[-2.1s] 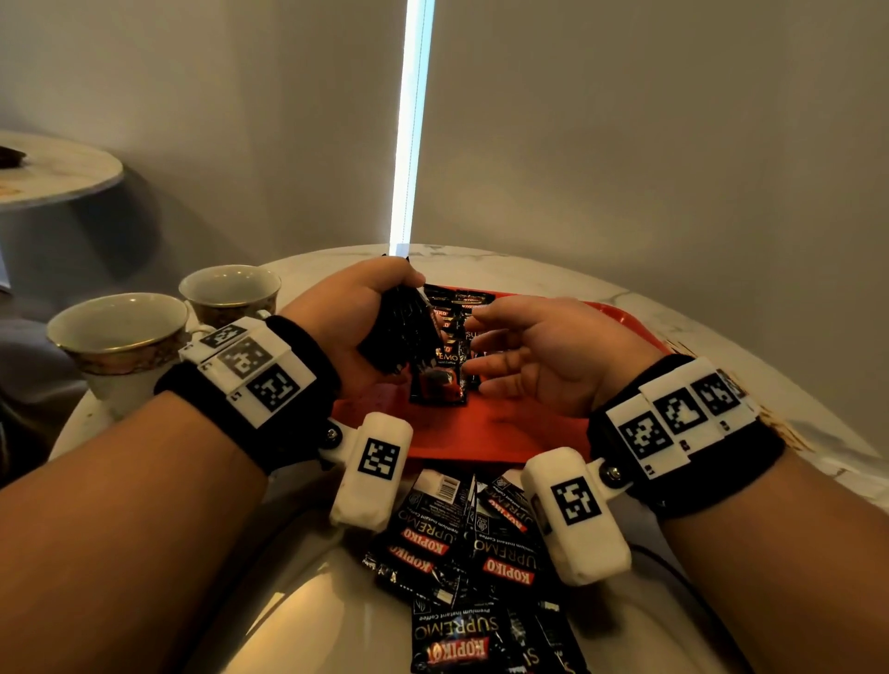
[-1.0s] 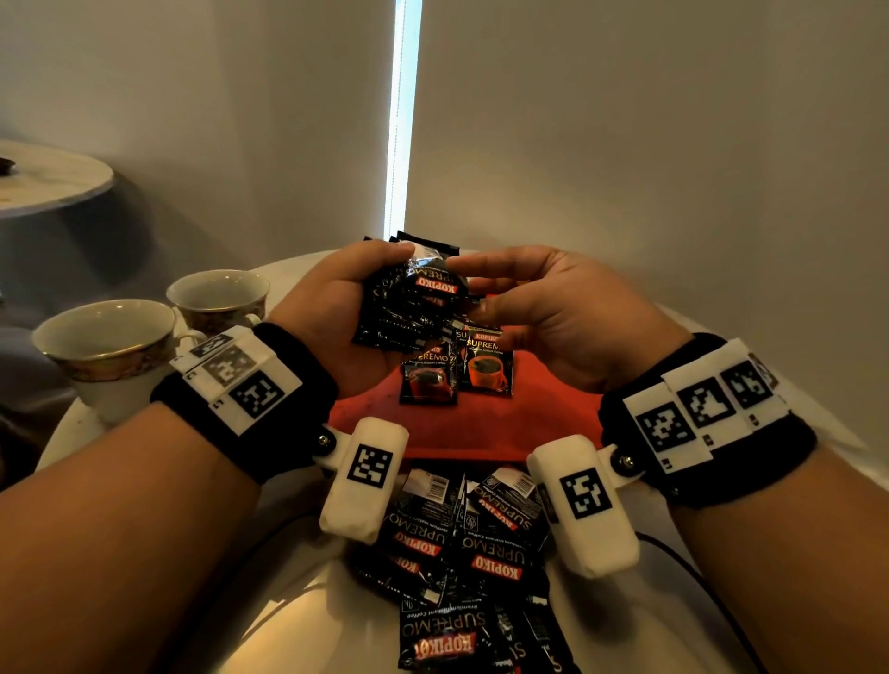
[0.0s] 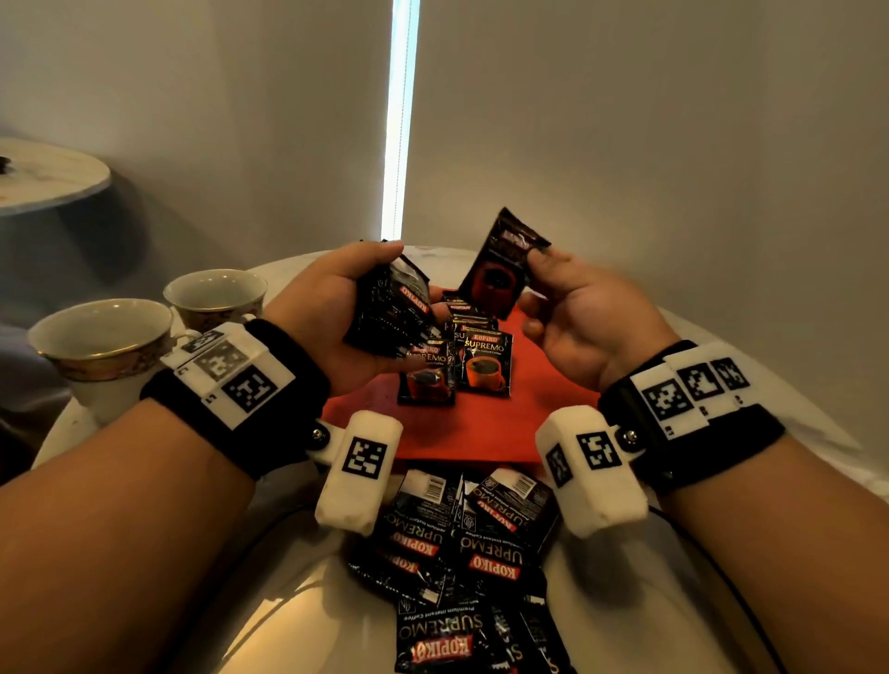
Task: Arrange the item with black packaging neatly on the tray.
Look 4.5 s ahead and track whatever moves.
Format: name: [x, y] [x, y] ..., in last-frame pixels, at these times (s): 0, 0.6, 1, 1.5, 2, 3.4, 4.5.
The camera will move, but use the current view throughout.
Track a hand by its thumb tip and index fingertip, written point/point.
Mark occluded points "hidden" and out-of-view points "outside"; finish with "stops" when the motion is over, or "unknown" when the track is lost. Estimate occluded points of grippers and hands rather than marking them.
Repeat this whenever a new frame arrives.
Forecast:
stack of black Kopiko coffee sachets: [393, 306] [379, 315] [386, 320] [390, 324] [389, 321] [377, 305] [383, 316]
black Kopiko coffee sachet: [501, 263] [492, 365] [487, 374] [483, 379] stops
left hand: [404, 246]/[436, 274] [401, 260]/[422, 296] [407, 265]/[427, 300] [408, 269]/[430, 301] [409, 264]/[432, 300] [393, 249]/[416, 280] [405, 244]/[432, 289]
right hand: [524, 261]/[527, 254] [510, 355]/[511, 346] [506, 364]/[507, 352] [502, 356]/[508, 354] [492, 296]/[486, 330] [472, 300]/[472, 345] [468, 276]/[469, 277]

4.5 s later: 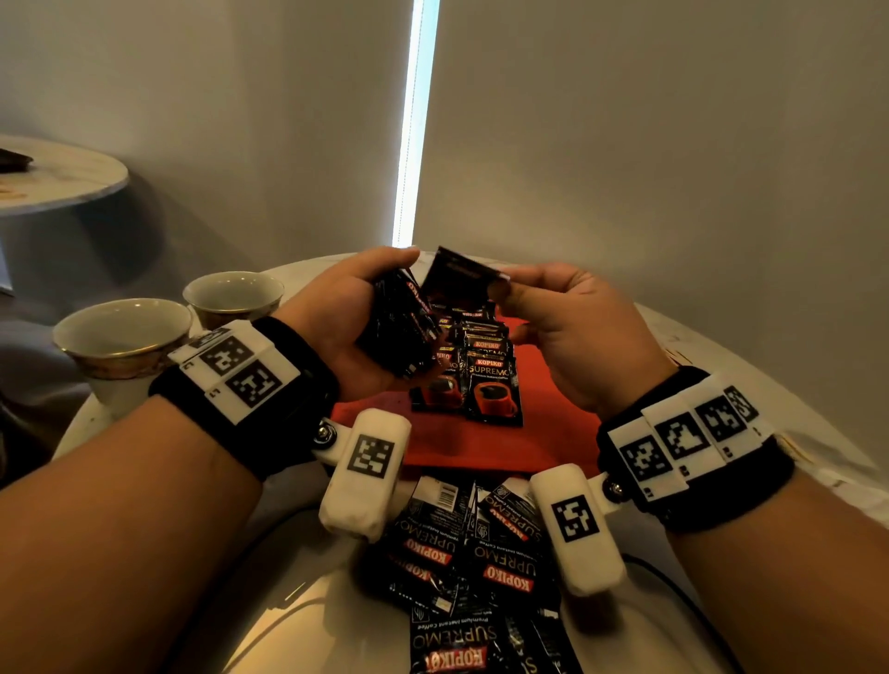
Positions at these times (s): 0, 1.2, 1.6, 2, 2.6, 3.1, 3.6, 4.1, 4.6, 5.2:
stack of black Kopiko coffee sachets: [400, 322] [391, 335] [387, 339] [387, 340] [414, 311] [416, 318] [414, 340] [393, 321] stops
black Kopiko coffee sachet: [461, 281] [437, 384] [432, 392] stops
black Kopiko coffee sachet: hidden hidden hidden hidden hidden [447, 293] [463, 292] [506, 363] [493, 396] [493, 400]
left hand: [424, 252]/[449, 297] [422, 293]/[435, 312] [420, 299]/[432, 319] [421, 298]/[433, 317] [429, 259]/[452, 264] [435, 262]/[458, 283] [440, 266]/[472, 303] [410, 252]/[428, 285] [410, 256]/[428, 287] [403, 242]/[425, 285]
right hand: [485, 285]/[486, 286] [470, 356]/[467, 342] [461, 353]/[455, 355] [468, 334]/[461, 344] [499, 337]/[471, 284] [481, 323]/[468, 286] [490, 298]/[483, 283] [527, 343]/[526, 341] [512, 372]/[512, 366] [513, 371]/[518, 370]

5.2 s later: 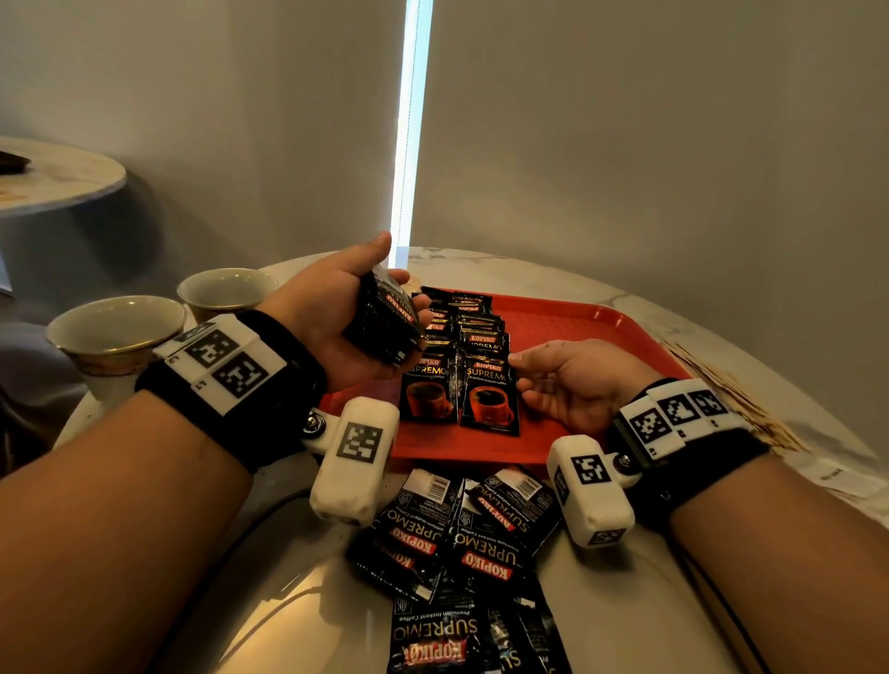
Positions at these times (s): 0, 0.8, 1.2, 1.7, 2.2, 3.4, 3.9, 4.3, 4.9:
stack of black Kopiko coffee sachets: [385, 318] [410, 311] [415, 318] [413, 326] [366, 312] [381, 338] stops
black Kopiko coffee sachet: hidden hidden [455, 293] [453, 300] [463, 321] [429, 396] [428, 406] stops
left hand: [395, 236]/[419, 279] [422, 276]/[443, 265] [439, 275]/[465, 289] [437, 286]/[464, 305] [388, 267]/[392, 277] [404, 304]/[412, 314] stops
right hand: [508, 363]/[513, 363] [523, 305]/[513, 282] [491, 339]/[476, 294] [486, 338]/[478, 312] [483, 291]/[489, 275] [454, 355]/[447, 347] [454, 343]/[454, 336] [433, 330]/[432, 364] [421, 328]/[428, 377]

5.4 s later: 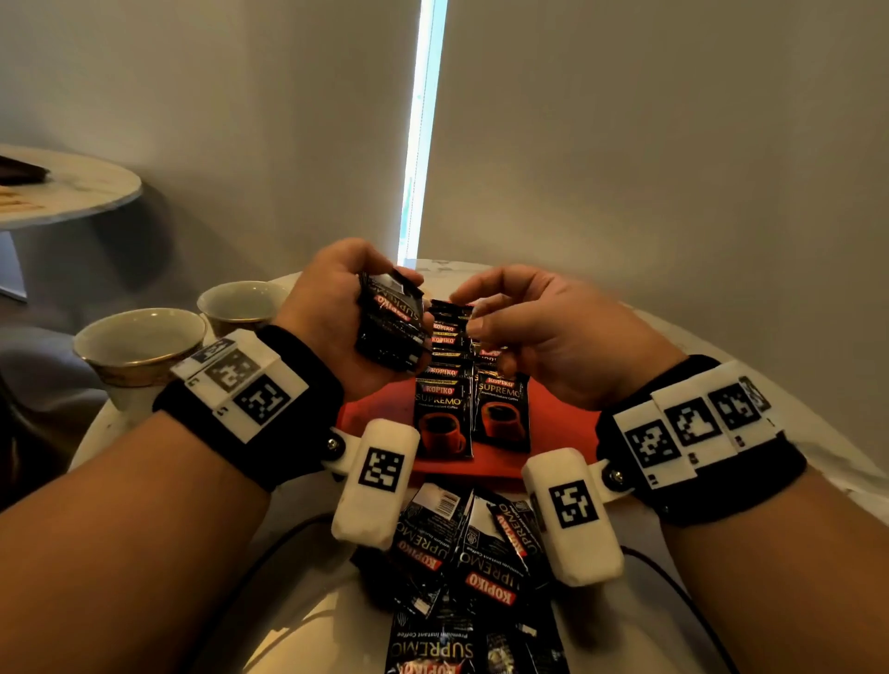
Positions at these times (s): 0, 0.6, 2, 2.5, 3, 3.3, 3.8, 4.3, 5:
stack of black Kopiko coffee sachets: [390, 320] [413, 335] [387, 353] [397, 345] [406, 326] [412, 318] [380, 331] [391, 351] [386, 345]
black Kopiko coffee sachet: hidden [443, 313] [502, 420] stops
black Kopiko coffee sachet: hidden hidden hidden hidden hidden [439, 314] [471, 294] [445, 410] [441, 424]
left hand: [394, 267]/[424, 278] [426, 289]/[459, 288] [422, 306]/[437, 322] [408, 275]/[426, 299] [415, 279]/[435, 291] [416, 284]/[443, 283] [398, 283]/[412, 309] [419, 305]/[428, 331] [411, 298]/[414, 320]
right hand: [468, 333]/[456, 303] [472, 348]/[453, 307] [531, 391]/[519, 382] [527, 386]/[520, 375] [498, 351]/[491, 334] [479, 352]/[458, 300] [514, 287]/[515, 281] [484, 375]/[469, 367] [473, 361]/[470, 363]

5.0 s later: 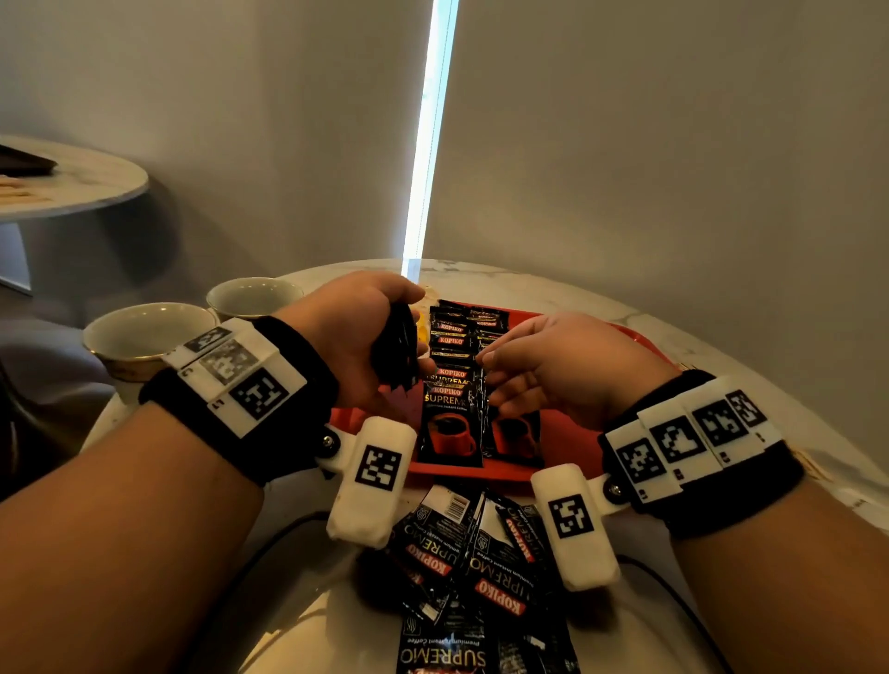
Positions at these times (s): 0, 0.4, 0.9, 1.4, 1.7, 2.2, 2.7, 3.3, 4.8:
stack of black Kopiko coffee sachets: [397, 345] [419, 314] [426, 320] [414, 345] [406, 348] [413, 363] [416, 358] [416, 344] [463, 309]
black Kopiko coffee sachet: hidden hidden [455, 302] [473, 293] [513, 354] [511, 422] [513, 431] stops
left hand: [424, 298]/[426, 320] [421, 282]/[451, 287] [441, 287]/[465, 305] [442, 290]/[464, 319] [437, 310]/[454, 326] [446, 330]/[464, 346] [449, 322]/[468, 344] [426, 305]/[464, 322] [464, 304]/[478, 313]
right hand: [485, 362]/[481, 365] [497, 350]/[476, 306] [485, 343]/[474, 314] [512, 301]/[507, 291] [546, 329]/[547, 320] [543, 391]/[533, 383] [546, 400]/[535, 391] [540, 383]/[535, 372] [564, 270]/[563, 269]

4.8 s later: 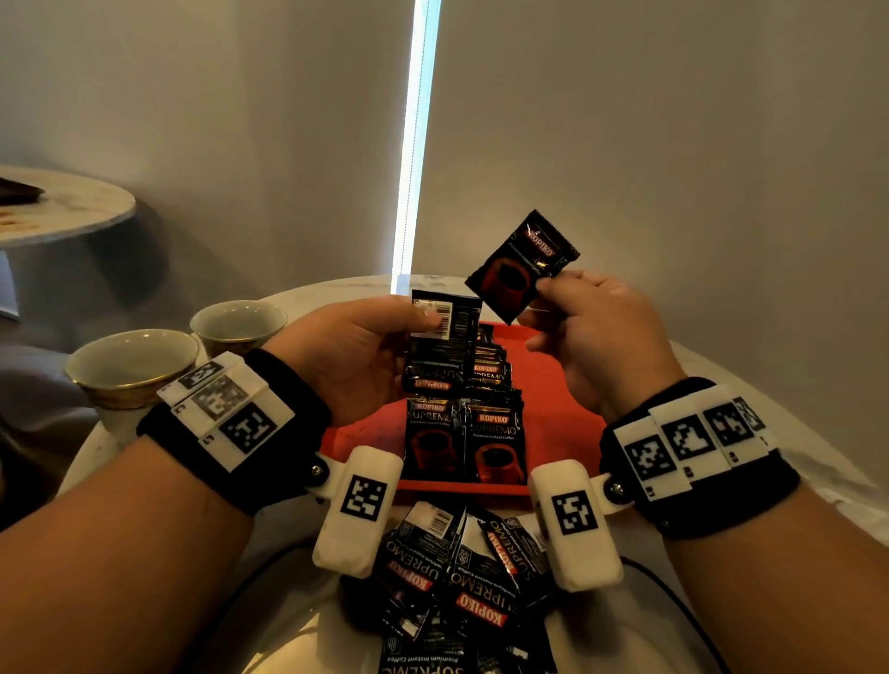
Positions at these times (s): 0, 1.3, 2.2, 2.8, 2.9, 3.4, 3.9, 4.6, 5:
stack of black Kopiko coffee sachets: [442, 327] [386, 314] [372, 358] [376, 373] [379, 374] [397, 369] stops
black Kopiko coffee sachet: [522, 265] [551, 334] [550, 367] [547, 367] stops
left hand: [441, 322]/[457, 329] [373, 327]/[384, 284] [357, 356]/[378, 334] [404, 336]/[369, 343] [408, 348]/[372, 350] [386, 379]/[395, 390] [381, 364]/[379, 359] [416, 342]/[400, 365] [412, 342]/[393, 365]
right hand: [539, 285]/[538, 284] [558, 336]/[548, 333] [554, 370]/[549, 372] [552, 372]/[542, 373] [551, 372]/[543, 374] [551, 372]/[540, 370] stops

